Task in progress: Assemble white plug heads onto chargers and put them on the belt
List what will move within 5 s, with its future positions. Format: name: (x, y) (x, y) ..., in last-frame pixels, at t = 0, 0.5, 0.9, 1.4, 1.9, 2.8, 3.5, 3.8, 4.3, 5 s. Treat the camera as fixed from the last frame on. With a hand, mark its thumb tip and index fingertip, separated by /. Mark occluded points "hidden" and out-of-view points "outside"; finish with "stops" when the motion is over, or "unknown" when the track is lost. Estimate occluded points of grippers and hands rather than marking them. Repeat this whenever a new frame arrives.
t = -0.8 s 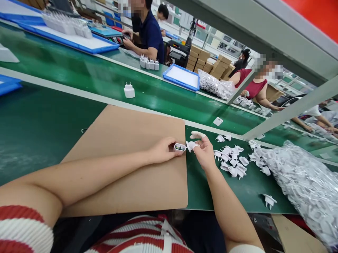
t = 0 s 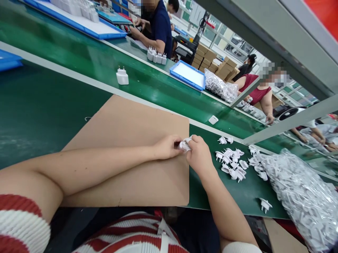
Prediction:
white charger body: (182, 145) (189, 147) (199, 146) (182, 101) (116, 67) stops
white charger body: (213, 120) (213, 120) (213, 120) (213, 120) (208, 115) (191, 142) (190, 141) (189, 140) (188, 141) (185, 142)
white plug head: (185, 144) (187, 144) (187, 139) (174, 98) hidden hidden hidden hidden hidden hidden
white plug head: hidden hidden hidden (216, 143) (208, 138) (190, 141) stops
left hand: (186, 151)/(183, 148) (182, 151)/(185, 141) (186, 144)/(185, 141) (174, 105)/(171, 99) (195, 116)/(197, 112) (189, 147)/(183, 144) (188, 148)/(184, 144) (189, 148)/(185, 143) (188, 147)/(185, 144) (185, 134)/(184, 140)
right hand: (191, 149)/(185, 149) (191, 149)/(186, 149) (199, 141)/(202, 128) (219, 146)/(217, 140) (208, 137)/(207, 135) (191, 141)/(188, 138) (193, 142)/(188, 140) (194, 145)/(188, 142) (194, 145)/(188, 143) (194, 143)/(190, 140)

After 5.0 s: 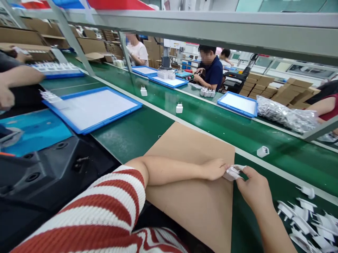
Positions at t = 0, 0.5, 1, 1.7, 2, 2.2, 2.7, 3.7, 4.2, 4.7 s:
white charger body: (230, 174) (242, 180) (230, 132) (224, 130) stops
white charger body: (262, 151) (262, 151) (262, 151) (257, 153) (253, 186) (244, 181) (236, 173) (230, 175) stops
white plug head: (233, 171) (234, 173) (222, 128) hidden hidden hidden hidden hidden hidden hidden
white plug head: hidden hidden hidden (274, 186) (256, 178) (243, 179) (248, 180) (230, 176) stops
left hand: (229, 164)/(227, 171) (234, 183)/(235, 176) (222, 134)/(220, 129) (240, 150)/(241, 147) (230, 176)/(228, 171) (226, 178)/(226, 169) (225, 176)/(224, 171) (228, 186)/(225, 179) stops
right hand: (239, 178)/(235, 173) (235, 176)/(233, 169) (290, 197)/(293, 192) (284, 199)/(277, 187) (265, 189)/(257, 178) (254, 193)/(246, 176) (244, 183)/(243, 171) (235, 182)/(229, 178) (233, 180)/(228, 179) (235, 182)/(229, 179)

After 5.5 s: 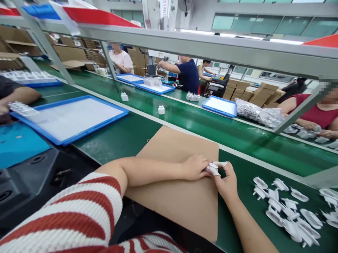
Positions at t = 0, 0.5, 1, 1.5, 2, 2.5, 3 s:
white charger body: (212, 169) (214, 146) (209, 130) (206, 127) stops
white plug head: (214, 167) (209, 142) (205, 127) hidden hidden hidden hidden
left hand: (212, 176)/(209, 169) (211, 148)/(208, 146) (207, 132)/(201, 127) (219, 155)/(218, 151) (219, 155)/(221, 153) stops
right hand: (215, 170)/(212, 165) (216, 164)/(223, 159) (209, 165)/(218, 161) (223, 166)/(228, 162) (333, 233)/outside (327, 195)/outside (318, 198)/(324, 201)

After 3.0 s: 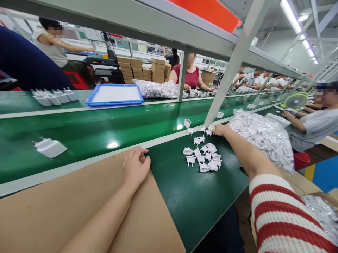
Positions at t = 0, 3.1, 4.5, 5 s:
clear bag of white plug heads: (260, 137) (260, 129) (261, 137) (259, 134)
right hand: (212, 130)/(214, 129) (250, 144)/(242, 141) (249, 147)/(247, 147) unknown

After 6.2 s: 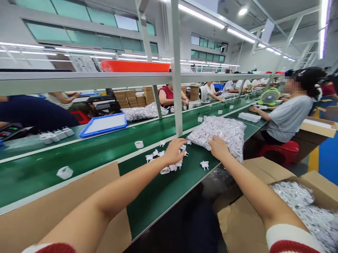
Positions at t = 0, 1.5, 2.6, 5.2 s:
white charger body: (65, 172) (65, 172) (65, 172) outside
clear bag of white plug heads: (219, 135) (221, 134) (222, 137) (194, 136)
left hand: (183, 151)/(187, 144) (200, 145)/(203, 147) (200, 143)/(201, 144) outside
right hand: (213, 147)/(210, 145) (221, 154)/(221, 156) (217, 157)/(221, 161) unknown

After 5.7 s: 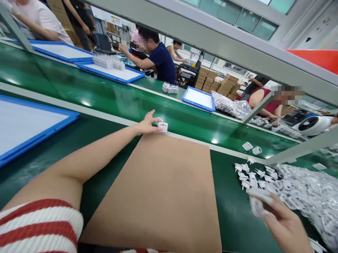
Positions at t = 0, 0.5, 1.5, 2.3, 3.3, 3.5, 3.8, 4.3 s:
white charger body: (163, 127) (185, 140) (219, 184) (218, 186) (224, 145) (213, 142) (214, 145) (214, 145)
white charger body: (167, 125) (172, 126) (190, 159) (190, 159) (190, 159) (190, 159) (190, 159) hidden
white charger body: (247, 146) (247, 146) (247, 146) (247, 146) (247, 146) (247, 146) (247, 146) (211, 157)
white plug head: hidden (235, 209) (228, 187) (222, 186) (234, 149) (219, 142) stops
left hand: (160, 127)/(159, 121) (181, 141)/(178, 135) (211, 183)/(208, 178) (211, 183)/(207, 179) (199, 136)/(195, 130) (195, 136)/(189, 126) (204, 140)/(209, 129) (215, 162)/(211, 157)

